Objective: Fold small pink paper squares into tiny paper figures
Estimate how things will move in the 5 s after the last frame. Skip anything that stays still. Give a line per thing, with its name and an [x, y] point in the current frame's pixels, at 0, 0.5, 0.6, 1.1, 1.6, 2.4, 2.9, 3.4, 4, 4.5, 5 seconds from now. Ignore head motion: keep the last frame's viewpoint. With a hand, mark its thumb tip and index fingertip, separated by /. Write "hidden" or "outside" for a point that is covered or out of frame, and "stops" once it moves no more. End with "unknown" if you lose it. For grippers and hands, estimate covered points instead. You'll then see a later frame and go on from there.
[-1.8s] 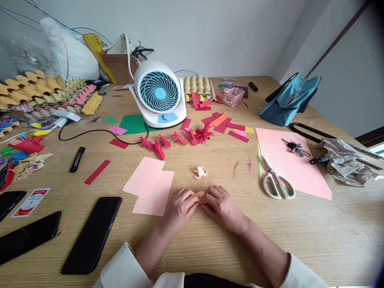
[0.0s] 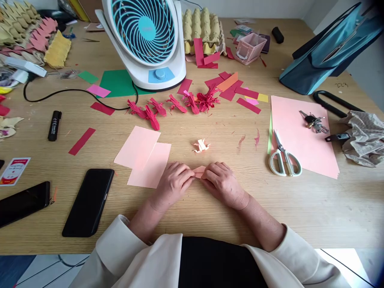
right hand: [202, 178]/[205, 181] [202, 180]/[204, 181] [203, 180]/[204, 181] [203, 178]/[204, 181] [203, 178]/[205, 180] [203, 175]/[204, 178] [204, 174]/[205, 178] [205, 174]/[207, 179] [205, 173]/[208, 179] [204, 173]/[208, 178] [206, 171]/[208, 177]

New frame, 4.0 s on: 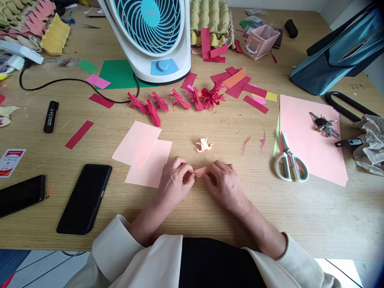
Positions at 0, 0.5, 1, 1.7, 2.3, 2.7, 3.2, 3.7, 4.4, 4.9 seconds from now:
left hand: [191, 173]/[192, 175] [198, 175]/[198, 175] [194, 172]/[194, 173] [191, 172]/[191, 174] [197, 175]/[198, 176] [198, 174]/[198, 176] [195, 173]/[195, 176] [193, 174]/[192, 175] [186, 173]/[189, 176] [195, 187]/[208, 176]

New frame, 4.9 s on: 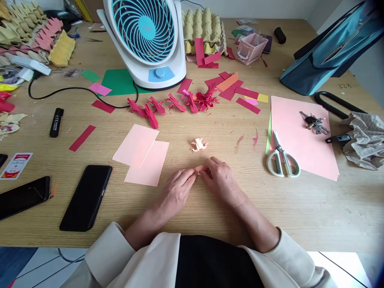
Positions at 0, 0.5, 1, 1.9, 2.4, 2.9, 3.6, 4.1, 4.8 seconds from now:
left hand: [190, 185]/[202, 174] [192, 187]/[199, 174] [190, 188]/[201, 174] [194, 189]/[203, 173] [201, 192]/[206, 174] [203, 196]/[205, 173] [200, 195]/[202, 174] [198, 192]/[202, 175] [195, 186]/[203, 174]
right hand: [204, 169]/[206, 174] [210, 170]/[208, 174] [207, 174]/[209, 178] [210, 175]/[209, 179] [219, 172]/[217, 176] [218, 171]/[216, 175] [217, 171]/[216, 175] [215, 174]/[211, 175] [208, 180]/[201, 177]

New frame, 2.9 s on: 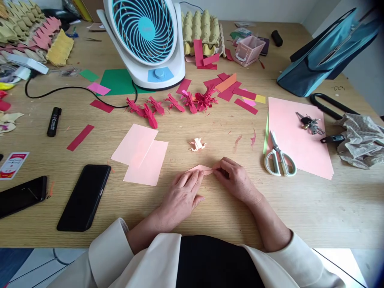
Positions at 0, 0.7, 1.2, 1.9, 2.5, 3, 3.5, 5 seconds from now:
left hand: [202, 195]/[204, 172] [199, 194]/[201, 173] [197, 191]/[201, 174] [194, 186]/[202, 173] [200, 172]/[199, 173] [192, 158]/[196, 161] [197, 164]/[193, 167] [197, 168]/[194, 169]
right hand: [217, 170]/[215, 174] [216, 171]/[215, 174] [213, 173]/[210, 175] [207, 179]/[200, 176] [207, 173]/[207, 174] [195, 169]/[203, 176] [194, 171]/[198, 173] [198, 174]/[203, 173]

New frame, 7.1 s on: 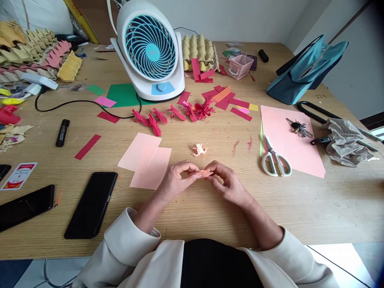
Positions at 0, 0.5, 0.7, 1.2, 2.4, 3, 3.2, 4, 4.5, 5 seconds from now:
left hand: [200, 174]/[200, 177] [202, 175]/[201, 175] [200, 172]/[197, 172] [199, 166]/[202, 174] [196, 168]/[195, 169] [201, 172]/[201, 169] [206, 178]/[204, 173] [208, 177]/[202, 176] [206, 171]/[199, 169] [204, 177]/[202, 175]
right hand: [208, 178]/[205, 176] [203, 175]/[205, 176] [206, 173]/[204, 171] [207, 170]/[208, 174] [206, 172]/[206, 169] [207, 172]/[207, 174] [208, 171]/[208, 174] [206, 171]/[208, 174] [209, 169]/[210, 166] [210, 181]/[208, 181]

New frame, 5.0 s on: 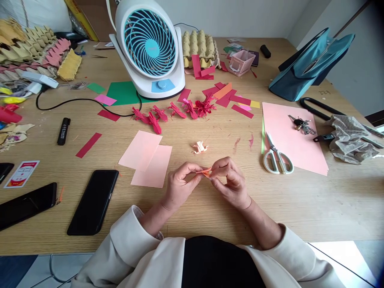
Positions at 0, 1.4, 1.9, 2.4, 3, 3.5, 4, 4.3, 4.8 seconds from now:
small pink partly folded origami paper: [205, 173] [205, 172] [202, 170] [203, 168] [200, 168] [200, 171] [201, 169] stops
left hand: [204, 174]/[203, 172] [207, 174]/[206, 176] [201, 169]/[196, 164] [204, 172]/[202, 171] [202, 170]/[200, 172] [200, 168]/[194, 174] [203, 168]/[196, 166] [206, 170]/[201, 175] [205, 169]/[201, 173]
right hand: [211, 178]/[209, 179] [210, 172]/[212, 168] [204, 172]/[206, 175] [204, 174]/[205, 174] [205, 171]/[204, 174] stops

